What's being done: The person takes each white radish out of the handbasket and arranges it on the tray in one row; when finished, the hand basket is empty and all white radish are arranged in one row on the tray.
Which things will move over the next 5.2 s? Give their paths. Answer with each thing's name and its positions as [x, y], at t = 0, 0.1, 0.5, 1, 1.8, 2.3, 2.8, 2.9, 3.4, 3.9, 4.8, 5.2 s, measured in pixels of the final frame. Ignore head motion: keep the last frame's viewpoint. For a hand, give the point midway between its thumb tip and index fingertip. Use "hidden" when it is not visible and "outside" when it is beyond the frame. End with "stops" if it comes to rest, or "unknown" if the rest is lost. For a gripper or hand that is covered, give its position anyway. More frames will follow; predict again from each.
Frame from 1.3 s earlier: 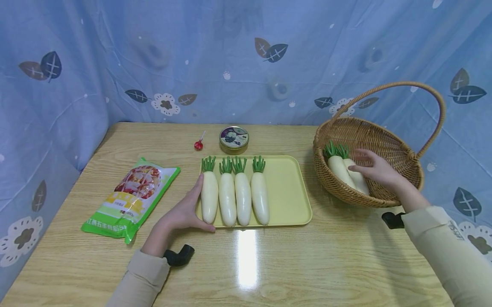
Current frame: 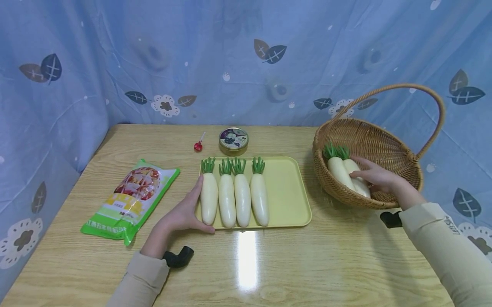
white radish with green top: [356, 177] [357, 177] [358, 172] [360, 165] [366, 162] [364, 168] [354, 175] [350, 177] [333, 181] [316, 185] [298, 190] [291, 191]
right hand: [353, 164] [354, 163] [358, 157] [363, 149] [372, 144] [370, 149] [359, 155] [355, 157] [337, 161] [316, 164] [298, 173] [290, 177]

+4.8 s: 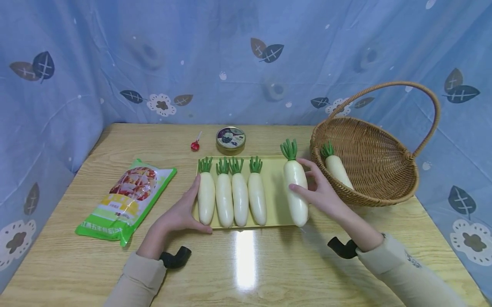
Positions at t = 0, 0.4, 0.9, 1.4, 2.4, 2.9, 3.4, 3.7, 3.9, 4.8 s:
white radish with green top: [296, 189] [288, 190] [282, 190] [276, 192] stops
right hand: [295, 172] [288, 176] [281, 178] [275, 180] [270, 182] [267, 183] [268, 183] [269, 183] [269, 183] [279, 175]

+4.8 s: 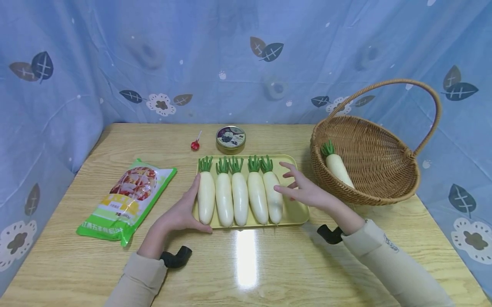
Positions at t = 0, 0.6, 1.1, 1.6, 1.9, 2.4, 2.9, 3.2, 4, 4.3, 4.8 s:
right hand: [280, 175] [291, 166] [306, 156] [320, 148] [327, 145] [333, 147] [337, 150] [338, 151] [337, 159] [336, 161] [337, 163]

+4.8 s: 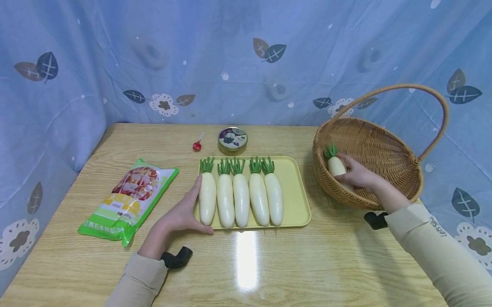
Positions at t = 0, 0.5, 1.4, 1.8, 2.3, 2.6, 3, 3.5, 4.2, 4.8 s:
white radish with green top: [338, 171] [339, 166] [351, 162] [357, 162] [361, 163] [361, 166] [358, 171] [346, 180] [322, 188] [304, 194]
right hand: [338, 165] [338, 158] [351, 148] [356, 147] [360, 145] [359, 147] [356, 152] [344, 162] [318, 171] [298, 180]

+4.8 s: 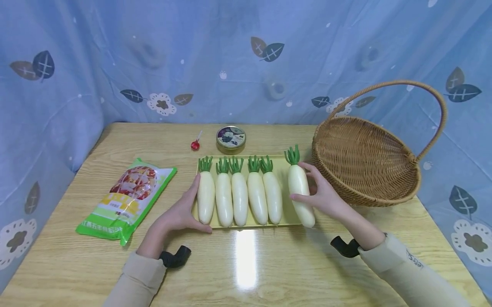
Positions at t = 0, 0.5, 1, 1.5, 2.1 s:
white radish with green top: [301, 193] [295, 192] [293, 192] stops

